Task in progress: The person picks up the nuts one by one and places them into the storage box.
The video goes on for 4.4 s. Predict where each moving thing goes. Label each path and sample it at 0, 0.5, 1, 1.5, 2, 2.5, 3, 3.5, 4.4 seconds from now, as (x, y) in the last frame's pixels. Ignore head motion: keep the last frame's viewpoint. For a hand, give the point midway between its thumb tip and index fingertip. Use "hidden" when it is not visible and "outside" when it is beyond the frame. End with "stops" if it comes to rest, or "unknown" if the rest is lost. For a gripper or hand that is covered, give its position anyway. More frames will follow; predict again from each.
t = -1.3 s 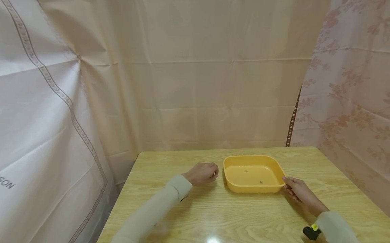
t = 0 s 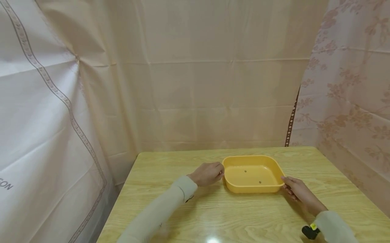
left hand: (223, 174) (227, 177) (226, 177) (218, 177) (206, 180) (197, 181) (189, 182) (182, 183) (182, 183)

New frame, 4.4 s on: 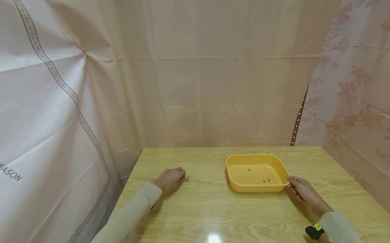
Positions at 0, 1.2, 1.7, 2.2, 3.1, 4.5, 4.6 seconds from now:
left hand: (186, 180) (184, 178) (184, 179) (184, 179) (189, 177) (196, 175) (197, 175)

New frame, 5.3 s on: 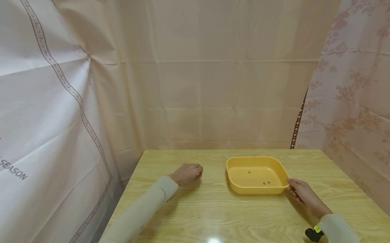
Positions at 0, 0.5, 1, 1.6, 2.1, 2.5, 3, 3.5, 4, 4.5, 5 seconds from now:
left hand: (201, 175) (205, 174) (210, 173) (215, 172) (220, 172) (223, 173) (226, 174) (230, 176) (232, 180) stops

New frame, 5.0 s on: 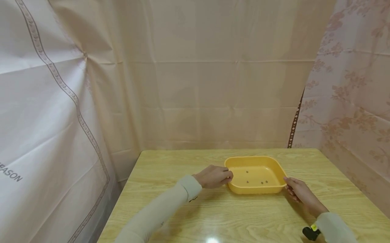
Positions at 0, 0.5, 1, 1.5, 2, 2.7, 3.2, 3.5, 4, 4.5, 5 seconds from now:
left hand: (231, 180) (225, 178) (215, 179) (207, 179) (196, 179) (185, 181) stops

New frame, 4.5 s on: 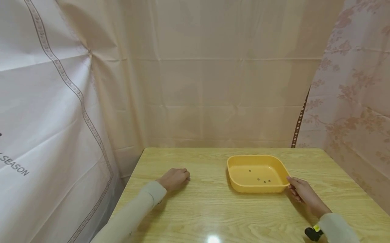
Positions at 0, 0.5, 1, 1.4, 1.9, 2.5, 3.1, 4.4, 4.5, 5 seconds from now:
left hand: (189, 180) (187, 182) (185, 182) (186, 182) (189, 181) (190, 180) (192, 178) (203, 178) (203, 177) (208, 177)

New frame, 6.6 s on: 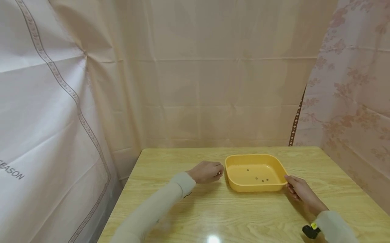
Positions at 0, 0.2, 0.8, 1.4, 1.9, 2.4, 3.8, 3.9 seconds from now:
small metal nut: (219, 173) (221, 174) hidden hidden (257, 183) stops
left hand: (221, 174) (223, 174) (229, 175) (230, 176) (230, 176) (225, 176) (193, 173) (192, 173)

